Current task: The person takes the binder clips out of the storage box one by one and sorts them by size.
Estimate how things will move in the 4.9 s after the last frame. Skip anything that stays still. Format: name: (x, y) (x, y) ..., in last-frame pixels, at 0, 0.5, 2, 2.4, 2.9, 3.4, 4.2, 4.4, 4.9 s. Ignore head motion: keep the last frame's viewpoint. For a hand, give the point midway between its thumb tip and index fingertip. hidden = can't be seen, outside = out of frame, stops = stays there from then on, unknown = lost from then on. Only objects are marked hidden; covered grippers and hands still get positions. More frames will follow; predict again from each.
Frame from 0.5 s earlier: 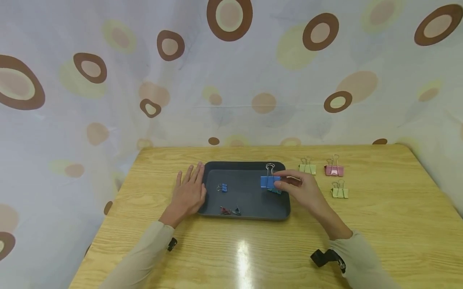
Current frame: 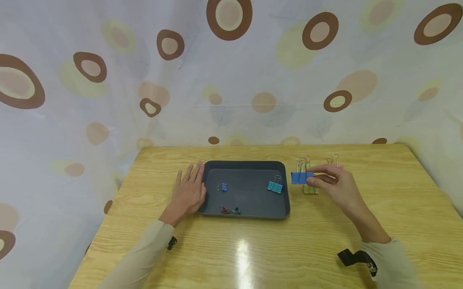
large blue binder clip: (302, 177) (333, 169) (358, 169) stops
right hand: (310, 175) (339, 167) (364, 165) (363, 166) (368, 162) (346, 166) (306, 179) (296, 181) (284, 185)

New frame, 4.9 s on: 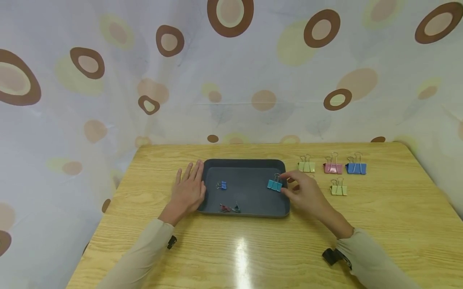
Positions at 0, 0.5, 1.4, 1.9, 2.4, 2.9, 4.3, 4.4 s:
medium teal binder clip: (275, 185) (272, 183) (271, 183) (274, 180) (284, 181) (295, 189) (349, 186) (353, 185)
right hand: (284, 183) (278, 183) (276, 184) (279, 181) (289, 182) (301, 183) (355, 183) (360, 182)

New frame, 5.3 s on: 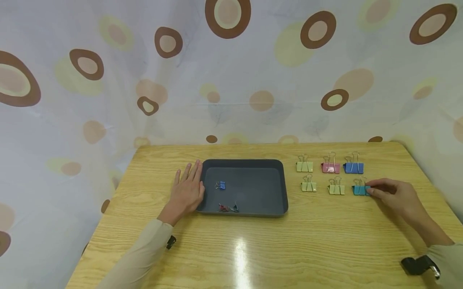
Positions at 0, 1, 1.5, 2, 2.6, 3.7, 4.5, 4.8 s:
small teal binder clip: (235, 208) (235, 208) (235, 208) (235, 208) (235, 208) (236, 206) (259, 198) (269, 199)
right hand: (367, 186) (352, 179) (320, 181) (286, 183) (253, 193) (243, 203) (264, 196) (274, 197)

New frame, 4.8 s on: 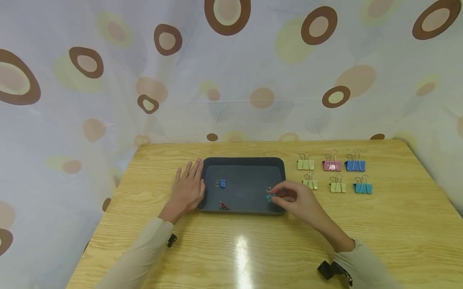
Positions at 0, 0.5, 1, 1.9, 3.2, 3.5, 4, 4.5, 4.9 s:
small teal binder clip: (269, 197) (288, 199) (305, 204) (312, 203) stops
small pink binder clip: (224, 207) (224, 207) (224, 207) (224, 207) (224, 207) (224, 207) (223, 206) (225, 202) (233, 198)
right hand: (275, 195) (294, 197) (309, 199) (316, 196) (251, 195) (238, 198) (227, 203) (228, 199) (235, 193)

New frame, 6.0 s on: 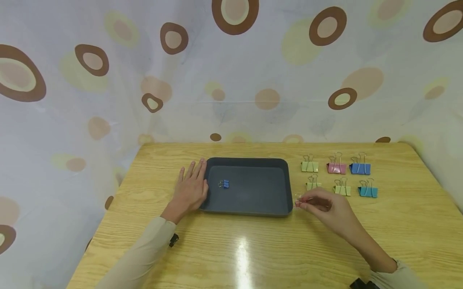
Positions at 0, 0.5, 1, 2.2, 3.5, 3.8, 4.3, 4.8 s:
small pink binder clip: (298, 203) (331, 204) (343, 210) hidden (347, 210) stops
right hand: (303, 201) (335, 202) (346, 206) (315, 192) (244, 183) (237, 180) (230, 181) (229, 185)

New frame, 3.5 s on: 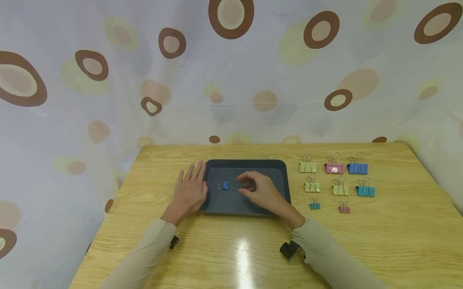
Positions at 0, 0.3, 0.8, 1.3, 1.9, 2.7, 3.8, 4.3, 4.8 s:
small blue binder clip: (225, 185) (225, 185) (226, 184) (226, 186) (232, 187) (251, 193) (326, 203) (355, 207) (369, 212)
right hand: (243, 184) (236, 182) (229, 183) (228, 187) (235, 187) (256, 191) (331, 199) (360, 204) (369, 207)

